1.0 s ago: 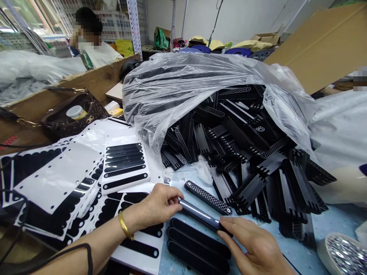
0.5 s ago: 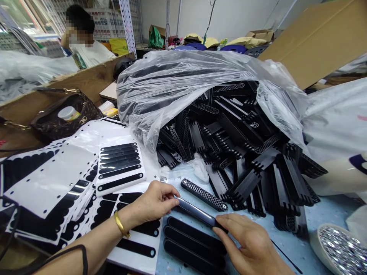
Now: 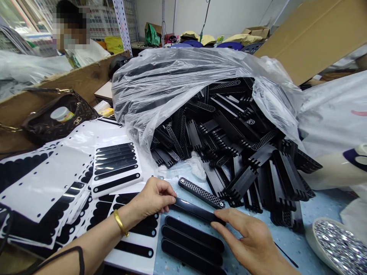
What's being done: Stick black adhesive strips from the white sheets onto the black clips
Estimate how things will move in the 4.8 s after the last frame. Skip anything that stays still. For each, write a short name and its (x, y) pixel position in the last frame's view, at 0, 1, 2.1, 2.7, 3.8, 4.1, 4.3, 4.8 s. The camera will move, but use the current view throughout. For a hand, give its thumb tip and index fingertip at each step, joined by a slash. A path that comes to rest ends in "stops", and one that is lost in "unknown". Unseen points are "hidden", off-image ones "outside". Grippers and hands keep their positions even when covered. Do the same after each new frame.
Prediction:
black plastic clip: (196, 213) (195, 214) (197, 218) (202, 218) (194, 213) stops
black adhesive strip: (196, 210) (195, 211) (198, 214) (204, 217) (195, 211) stops
white sheet of black strips: (116, 164) (116, 164) (116, 164) (116, 164) (116, 164) (116, 164) (116, 164) (106, 190)
left hand: (175, 200)/(175, 200) (177, 200)/(175, 201) (195, 207)/(184, 206) (210, 211)/(191, 207) (111, 190)/(109, 173) (110, 199)/(107, 186) (99, 211)/(107, 202) (89, 216)/(101, 217)
right hand: (217, 215)/(212, 216) (217, 221)/(210, 217) (206, 208)/(212, 224) (215, 212)/(212, 222) unknown

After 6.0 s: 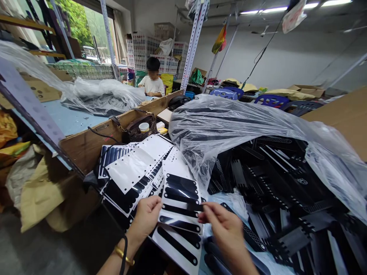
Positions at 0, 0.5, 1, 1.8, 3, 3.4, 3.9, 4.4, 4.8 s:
black plastic clip: (247, 231) (247, 231) (247, 231) (247, 231) (237, 229) (234, 228) (233, 228) stops
black adhesive strip: (179, 224) (219, 243) (276, 271) (262, 238) (239, 226) (236, 224) (234, 224) stops
white sheet of black strips: (181, 197) (173, 196) stops
left hand: (164, 202)/(161, 211) (186, 210)/(183, 211) (257, 248)/(236, 249) (256, 220)/(237, 223) (218, 219)/(221, 217) stops

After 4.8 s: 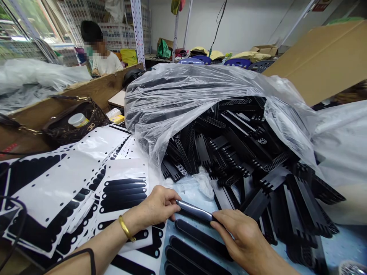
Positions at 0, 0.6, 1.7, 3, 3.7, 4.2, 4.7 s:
left hand: (178, 208)/(184, 207) (178, 209)/(182, 206) (178, 209)/(183, 206) (181, 210)/(183, 206) (186, 201)/(180, 206) (184, 209)/(183, 204) (185, 203)/(182, 211)

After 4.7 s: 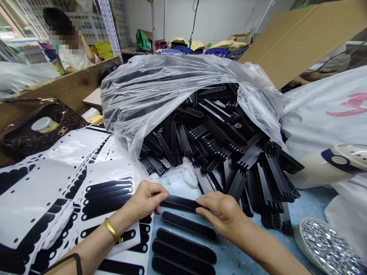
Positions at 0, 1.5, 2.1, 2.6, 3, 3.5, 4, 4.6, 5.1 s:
black adhesive strip: (182, 202) (183, 207) stops
thin black pick tool: hidden (278, 259) (265, 259) (236, 237) (215, 221) (213, 220) hidden hidden hidden
left hand: (170, 194)/(168, 202) (168, 200)/(173, 197) (191, 217)/(195, 222) (195, 225)/(197, 227) (196, 224)/(196, 224) (196, 224)/(193, 225) (196, 224)/(193, 225) (197, 225)/(195, 225) (198, 225)/(205, 222)
right hand: (198, 206)/(193, 209) (273, 252)/(267, 249) (262, 256)/(257, 258) unknown

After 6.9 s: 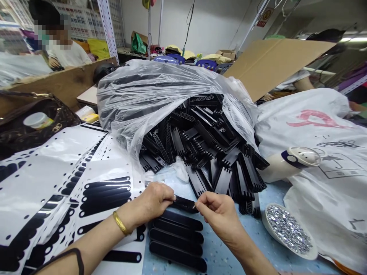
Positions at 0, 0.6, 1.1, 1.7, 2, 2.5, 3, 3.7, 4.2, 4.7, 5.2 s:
black plastic clip: (179, 220) (179, 220) (179, 220) (179, 220) (179, 220) (179, 220) (179, 220) (179, 220) (179, 220) (179, 220) (179, 247)
black plastic clip: (178, 203) (179, 203) (180, 203) (179, 203) (180, 203) (179, 203) (180, 202) (181, 202) (181, 201) (180, 200) (180, 214)
black plastic clip: (178, 231) (178, 231) (178, 231) (178, 231) (178, 231) (178, 231) (178, 231) (178, 231) (178, 231) (178, 231) (179, 242)
black adhesive strip: (179, 218) (179, 218) (179, 218) (179, 218) (179, 218) (179, 218) (179, 218) (179, 218) (179, 218) (179, 218) (179, 244)
black adhesive strip: (179, 201) (180, 200) (181, 200) (180, 201) (181, 201) (180, 201) (181, 201) (182, 200) (181, 198) (180, 198) (180, 212)
left hand: (170, 200)/(174, 206) (171, 201)/(171, 207) (170, 201)/(172, 207) (170, 201)/(172, 207) (170, 201)/(173, 206) (171, 201)/(173, 206) (171, 201)/(172, 207) (176, 201)/(176, 201) (179, 190)/(170, 189) (171, 188)/(166, 193) (171, 242)/(170, 201)
right hand: (195, 202)/(200, 212) (197, 199)/(201, 209) (198, 200)/(202, 209) (196, 201)/(203, 210) (196, 202)/(203, 210) (196, 202)/(203, 211) (198, 199)/(204, 211) (197, 198)/(196, 205) (196, 199)/(196, 208) (193, 199)/(194, 209) (194, 216)/(193, 209)

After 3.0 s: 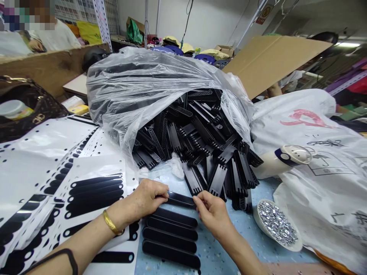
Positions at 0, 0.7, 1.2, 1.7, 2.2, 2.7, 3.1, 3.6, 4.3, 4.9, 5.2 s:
black plastic clip: (174, 218) (174, 218) (174, 218) (174, 218) (172, 226) (173, 222) (174, 217) (177, 219) hidden hidden hidden
black plastic clip: (175, 199) (176, 199) (176, 198) (175, 197) (175, 212) (175, 210) (176, 208) (175, 210) hidden hidden hidden
black plastic clip: (172, 228) (172, 228) (172, 228) (172, 228) (173, 238) (171, 232) (172, 226) (175, 229) hidden hidden hidden
black adhesive strip: (174, 217) (174, 217) (174, 217) (174, 217) (172, 226) (173, 221) (175, 216) (177, 219) hidden hidden hidden
black adhesive strip: (176, 198) (177, 197) (176, 195) (175, 194) (175, 210) (175, 209) (176, 207) (175, 210) hidden hidden hidden
left hand: (165, 199)/(167, 204) (171, 198)/(171, 198) (174, 187)/(165, 186) (166, 185)/(161, 190) (165, 240)/(165, 198) (147, 265)/(164, 198) (148, 260)/(162, 198) (153, 250)/(150, 189) (160, 210)/(148, 201) (147, 237)/(149, 231) (142, 248)/(147, 242)
right hand: (193, 196)/(198, 208) (192, 196)/(191, 202) (191, 196)/(191, 204) (188, 196)/(189, 205) (188, 213)/(188, 206) (189, 262)/(188, 206) (187, 261)/(188, 216) (198, 250)/(188, 210) (195, 211)/(190, 215) (190, 218)/(192, 221) (186, 247)/(191, 239)

